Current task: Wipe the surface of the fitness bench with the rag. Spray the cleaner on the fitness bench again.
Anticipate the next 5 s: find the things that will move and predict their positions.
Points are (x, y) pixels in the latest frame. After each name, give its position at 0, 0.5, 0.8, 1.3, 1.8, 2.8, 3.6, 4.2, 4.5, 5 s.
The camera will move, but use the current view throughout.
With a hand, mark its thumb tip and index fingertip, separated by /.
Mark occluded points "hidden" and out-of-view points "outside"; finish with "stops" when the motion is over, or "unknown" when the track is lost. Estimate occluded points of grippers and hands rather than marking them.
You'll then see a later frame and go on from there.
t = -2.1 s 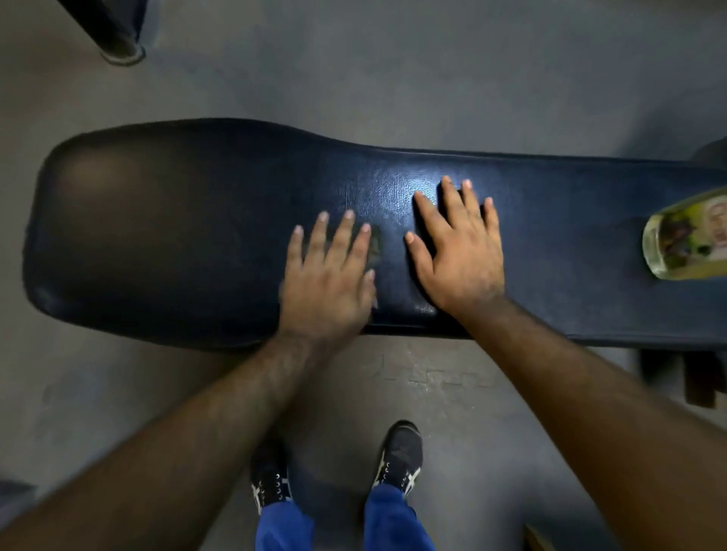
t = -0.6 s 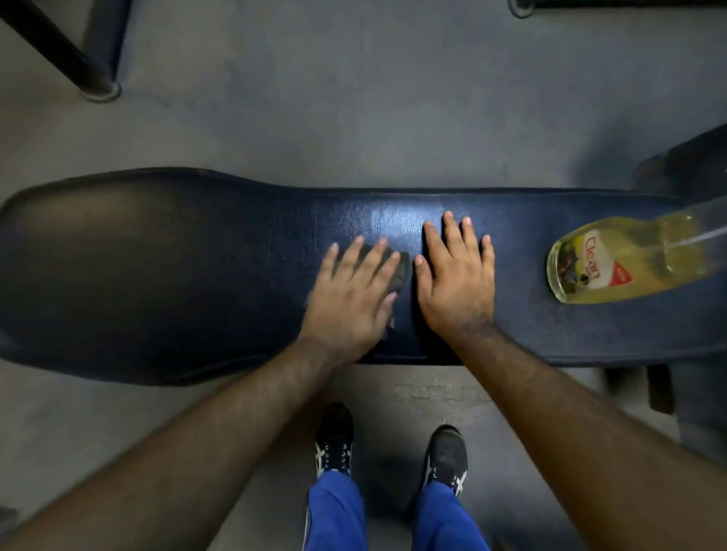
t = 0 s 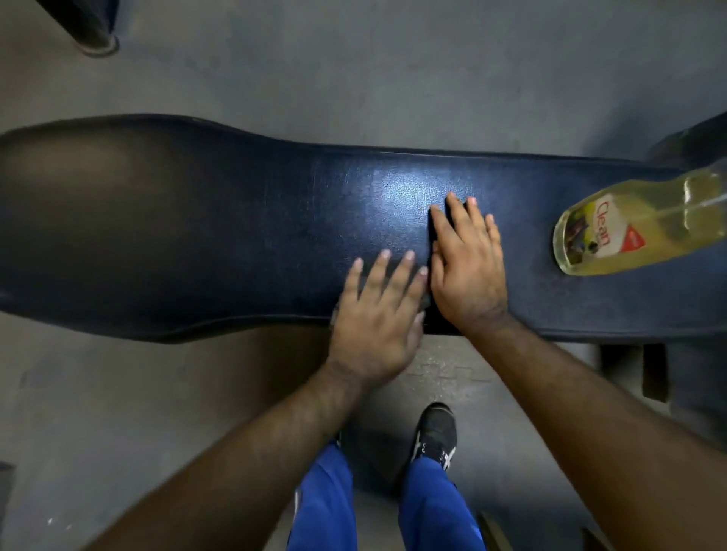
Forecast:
spray bottle of yellow cleaner with blue trigger: (665, 220) (665, 220) (665, 220) (665, 220) (665, 220) (588, 225) (537, 314) (620, 335) (683, 345) (698, 419)
folded gray-green striped rag: (384, 298) (391, 201) (398, 194) (401, 193) stops
left hand: (415, 320)/(413, 276) (421, 206)/(409, 171) (435, 197)/(422, 164) (445, 207)/(427, 168) (541, 255)/(525, 236) (470, 166)/(465, 151) (463, 205)/(443, 170) (571, 240)/(549, 204) (650, 274)/(630, 230) (653, 274)/(631, 229)
right hand: (441, 244)/(439, 207) (449, 210)/(464, 178) (456, 210)/(468, 179) (466, 222)/(469, 192) (693, 239)/(726, 247) (614, 66)/(639, 105) (520, 184)/(541, 207) (652, 204)/(657, 223) outside outside

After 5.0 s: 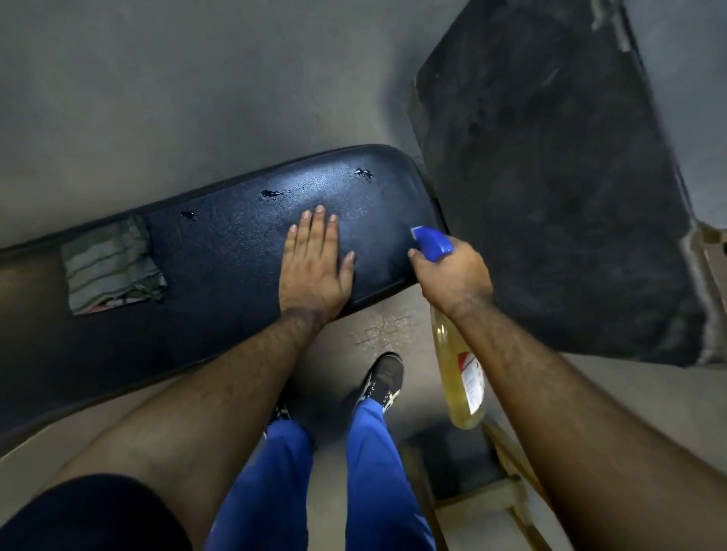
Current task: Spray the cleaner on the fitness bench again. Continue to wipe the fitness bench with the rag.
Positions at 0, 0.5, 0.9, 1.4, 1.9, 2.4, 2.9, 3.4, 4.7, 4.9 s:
spray bottle of yellow cleaner with blue trigger: (451, 335) (378, 383) (327, 361) (270, 442) (224, 382) outside outside outside outside outside
left hand: (348, 253)/(327, 218) (274, 294)/(263, 260) (251, 304)/(231, 266) (201, 349)/(176, 311) (148, 339)/(108, 307) (23, 432)/(7, 346) outside outside (134, 332)/(88, 319) (128, 330)/(84, 319)
right hand: (411, 249)/(424, 256) (329, 292)/(352, 295) (270, 282)/(298, 297) (222, 366)/(241, 380) (166, 301)/(191, 322) outside outside outside (78, 295)/(64, 269) (89, 290)/(74, 262)

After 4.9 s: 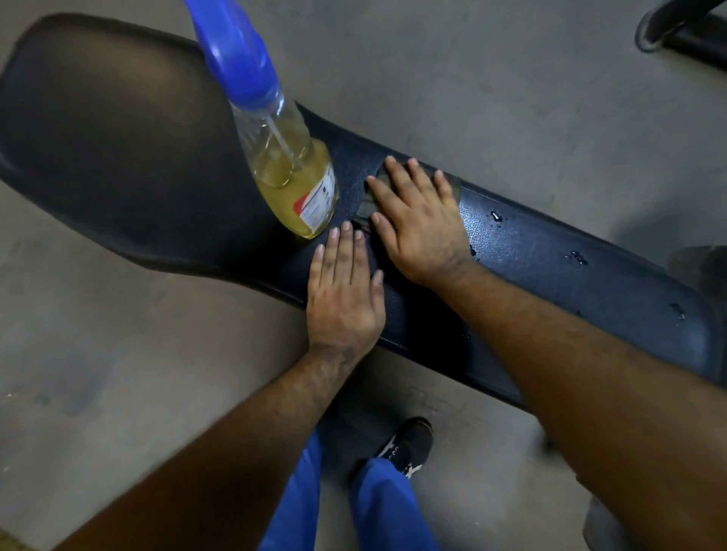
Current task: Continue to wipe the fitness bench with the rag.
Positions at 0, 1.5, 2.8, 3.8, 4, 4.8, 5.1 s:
folded gray-green striped rag: (407, 204) (412, 309) (502, 244) (577, 281) (505, 346) (622, 316) (646, 278)
left hand: (373, 270)/(350, 232) (345, 285)/(355, 245) (434, 254)/(431, 213) (459, 277)/(460, 240) (453, 277)/(461, 241) (517, 272)/(519, 235) (526, 276)/(519, 235)
right hand: (379, 214)/(380, 180) (367, 325)/(379, 280) (480, 255)/(486, 216) (543, 272)/(574, 248) (464, 361)/(470, 318) (582, 311)/(612, 285) (614, 267)/(640, 245)

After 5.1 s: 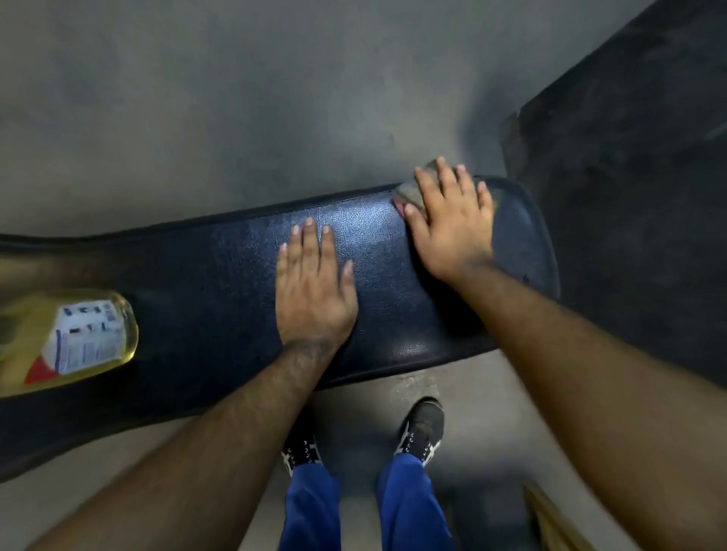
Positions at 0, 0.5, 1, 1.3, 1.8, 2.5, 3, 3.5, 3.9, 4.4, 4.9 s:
folded gray-green striped rag: (441, 199) (419, 240) (483, 204) (494, 192) (527, 232) (509, 301) (444, 306) (393, 220) (385, 239) (354, 337) (324, 304)
left hand: (343, 262)/(319, 229) (346, 261)/(318, 229) (411, 268)/(394, 236) (425, 267)/(396, 230) (424, 267)/(397, 229) (423, 269)/(403, 231) (349, 269)/(323, 233) (346, 270)/(324, 234) (322, 271)/(302, 230) (262, 319)/(246, 276) (217, 327)/(200, 285)
right hand: (410, 207)/(425, 171) (395, 277)/(389, 230) (453, 209)/(460, 177) (463, 195)/(475, 166) (498, 245)/(505, 207) (476, 308)/(489, 267) (429, 324)/(423, 282) (371, 238)/(373, 199) (374, 262)/(364, 222) (319, 359)/(325, 313) (304, 322)/(297, 280)

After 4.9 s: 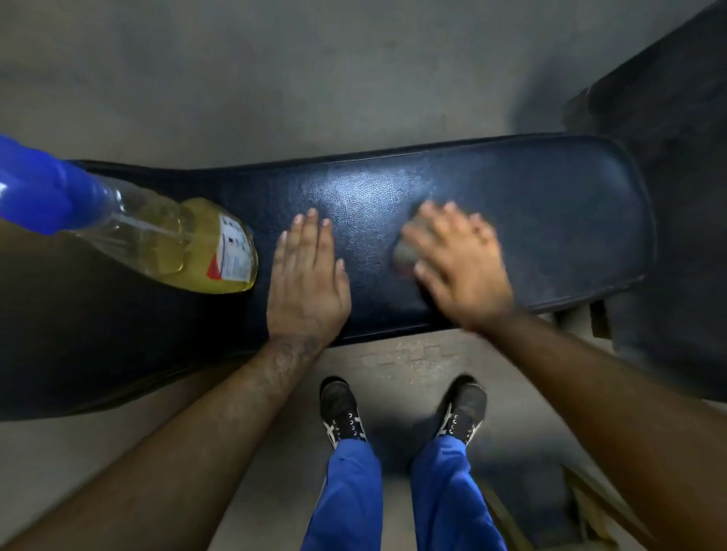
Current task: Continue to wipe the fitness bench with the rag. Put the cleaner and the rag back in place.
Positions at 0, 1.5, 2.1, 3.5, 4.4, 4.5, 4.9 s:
spray bottle of yellow cleaner with blue trigger: (136, 225) (136, 225) (136, 225) outside outside outside hidden
folded gray-green striped rag: (437, 244) (406, 277) (349, 235) (264, 285) (418, 549) outside outside
left hand: (335, 261)/(318, 220) (305, 333)/(302, 286) (250, 293)/(194, 278) (113, 311)/(84, 298) (293, 516)/(267, 492) outside outside
right hand: (417, 261)/(409, 221) (387, 300)/(384, 258) (324, 258)/(335, 212) (244, 325)/(244, 265) outside/(414, 503) outside outside

